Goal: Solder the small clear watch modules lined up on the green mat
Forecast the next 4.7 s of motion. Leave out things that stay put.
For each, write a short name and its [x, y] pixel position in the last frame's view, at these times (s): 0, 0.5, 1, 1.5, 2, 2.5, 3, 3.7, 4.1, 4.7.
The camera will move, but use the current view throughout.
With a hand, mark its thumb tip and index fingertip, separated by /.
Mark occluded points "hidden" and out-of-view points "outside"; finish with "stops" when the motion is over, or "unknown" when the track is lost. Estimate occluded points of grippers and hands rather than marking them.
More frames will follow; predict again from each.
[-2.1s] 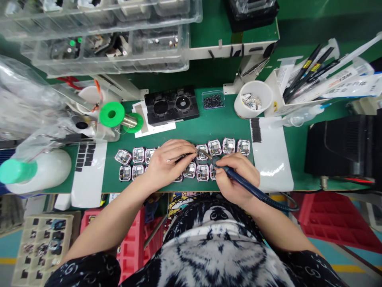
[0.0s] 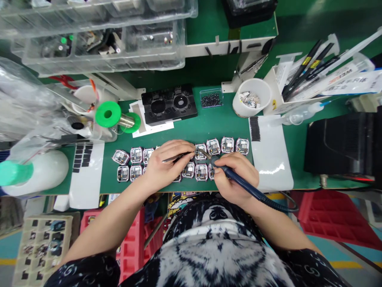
blue soldering iron: [233, 175] [232, 174] [232, 175] [232, 175] [232, 175] [231, 175] [235, 174] [214, 183] [213, 177] [213, 177]
thin metal tweezers: [179, 156] [181, 158] [181, 158] [182, 158] [182, 158] [182, 156] [168, 151] [158, 154] [163, 156] [168, 159]
left hand: [193, 155]/[197, 152] [193, 157]/[199, 154] [193, 158]/[199, 154] [193, 158]/[198, 154] [193, 157]/[198, 154] [194, 155]/[198, 152] [188, 152]/[190, 148] [175, 154]/[178, 151] [177, 155]/[180, 151] [180, 157]/[182, 153]
right hand: [218, 168]/[217, 165] [218, 168]/[217, 165] [217, 169]/[216, 165] [217, 169]/[216, 164] [217, 168]/[215, 165] [216, 168]/[214, 164] [220, 168]/[219, 163] [199, 174]/[196, 171] [200, 170]/[197, 166] [200, 170]/[197, 166]

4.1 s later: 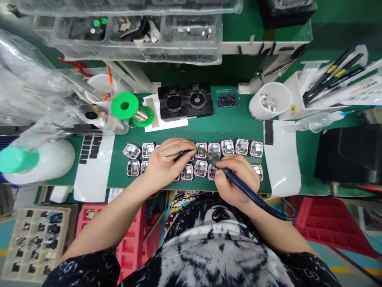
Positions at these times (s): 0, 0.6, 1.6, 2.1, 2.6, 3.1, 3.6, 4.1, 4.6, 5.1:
blue soldering iron: [233, 179] [233, 178] [233, 177] [230, 176] [230, 176] [232, 177] [231, 177] [231, 177] [242, 183] [289, 245]
thin metal tweezers: [180, 153] [185, 157] [186, 158] [186, 158] [180, 157] [183, 159] [183, 157] [182, 156] [159, 157] [153, 160]
left hand: [194, 153]/[198, 150] [196, 156]/[199, 152] [194, 156]/[199, 152] [194, 156]/[199, 152] [193, 154]/[197, 150] [193, 157]/[199, 153] [194, 156]/[199, 152] [193, 155]/[198, 152] [180, 155]/[182, 151] [177, 159]/[180, 156]
right hand: [218, 170]/[217, 166] [218, 170]/[217, 166] [218, 170]/[216, 166] [215, 169]/[214, 164] [216, 169]/[214, 165] [218, 170]/[216, 166] [217, 169]/[215, 165] [216, 169]/[215, 165] [227, 174]/[227, 170] [270, 222]/[275, 219]

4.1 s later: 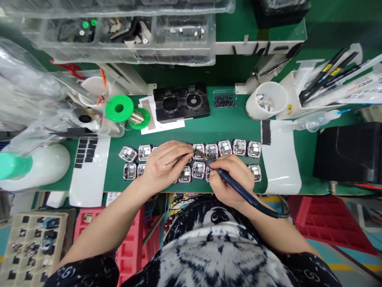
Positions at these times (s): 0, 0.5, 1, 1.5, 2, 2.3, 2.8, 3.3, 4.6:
blue soldering iron: [228, 179] [240, 184] [288, 247] [209, 204] [208, 182] stops
thin metal tweezers: [178, 159] [154, 160] [148, 163] [142, 161] [157, 162] stops
left hand: [190, 157]/[194, 154] [176, 157]/[179, 154] [173, 161]/[176, 158] [164, 160]/[165, 157] [173, 160]/[176, 156] stops
right hand: [213, 171]/[212, 167] [224, 176]/[224, 172] [268, 224]/[274, 221] [194, 193]/[191, 189] [197, 175]/[194, 171] stops

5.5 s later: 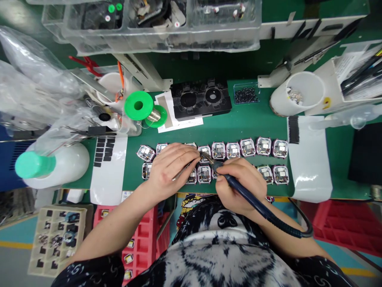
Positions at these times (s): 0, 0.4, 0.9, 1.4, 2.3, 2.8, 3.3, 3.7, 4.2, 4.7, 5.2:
blue soldering iron: [235, 184] [236, 184] [236, 194] [219, 186] [219, 186] [217, 184] stops
thin metal tweezers: [185, 167] [178, 166] [159, 168] [165, 163] [166, 162] [165, 160] [164, 160] [164, 160] [165, 162] [167, 162] [165, 159]
left hand: [197, 161]/[203, 158] [193, 162]/[198, 157] [179, 163]/[181, 158] [181, 158]/[184, 154] stops
right hand: [221, 175]/[219, 172] [222, 176]/[220, 173] [218, 183]/[217, 178] [204, 177]/[201, 173] [204, 177]/[202, 173] [203, 176]/[200, 172] stops

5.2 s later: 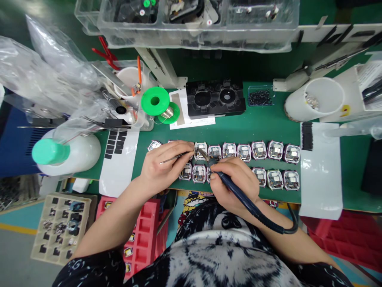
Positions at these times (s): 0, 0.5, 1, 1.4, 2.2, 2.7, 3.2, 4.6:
blue soldering iron: [230, 183] [232, 185] [232, 185] [231, 184] [238, 189] [214, 188] [213, 186] [212, 185]
thin metal tweezers: [177, 156] [174, 157] [179, 158] [179, 158] [157, 155] [153, 158] [159, 157] [159, 157]
left hand: [191, 156]/[196, 152] [192, 157]/[196, 152] [193, 156]/[196, 151] [193, 156]/[197, 151] [181, 155]/[184, 149] [174, 156]/[177, 152] stops
right hand: [214, 174]/[213, 169] [217, 176]/[215, 171] [215, 176]/[215, 170] [215, 176]/[213, 170] [222, 178]/[221, 173] [199, 177]/[195, 171] stops

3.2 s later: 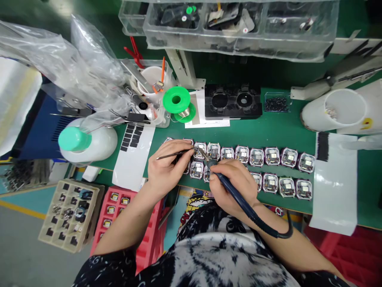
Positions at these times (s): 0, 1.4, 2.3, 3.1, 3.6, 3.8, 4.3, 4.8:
blue soldering iron: [229, 187] [228, 185] [227, 185] [220, 196] [213, 182] [213, 181] stops
thin metal tweezers: [175, 154] [175, 154] [175, 153] [152, 157] [162, 153] [163, 152] stops
left hand: [192, 153]/[196, 149] [192, 153]/[195, 149] [191, 152]/[194, 148] [174, 154]/[176, 148] [178, 150]/[180, 145] stops
right hand: [213, 175]/[212, 170] [213, 175]/[212, 169] [211, 175]/[210, 168] [203, 182]/[200, 176] [198, 172]/[194, 165] [199, 171]/[195, 164] [199, 171]/[195, 164] [197, 171]/[192, 163]

